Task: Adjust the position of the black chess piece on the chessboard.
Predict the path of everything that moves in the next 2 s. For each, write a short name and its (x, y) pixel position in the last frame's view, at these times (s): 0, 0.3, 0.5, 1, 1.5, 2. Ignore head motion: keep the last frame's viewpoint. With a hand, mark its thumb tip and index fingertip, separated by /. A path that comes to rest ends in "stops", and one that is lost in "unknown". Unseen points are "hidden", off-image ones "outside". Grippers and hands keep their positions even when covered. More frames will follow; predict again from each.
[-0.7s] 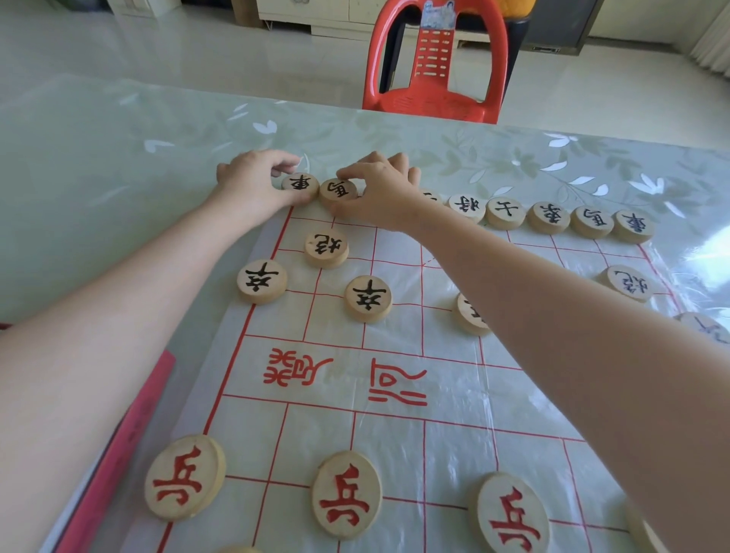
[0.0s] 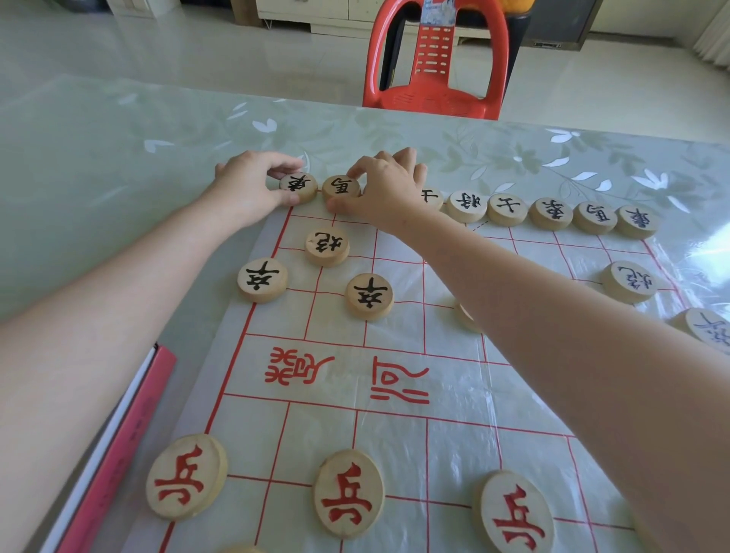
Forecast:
right hand: (322, 197)/(349, 169) (320, 197)/(348, 170) (318, 199)/(347, 171) (324, 189)/(357, 156) (333, 192)/(335, 178) (340, 199)/(337, 172)

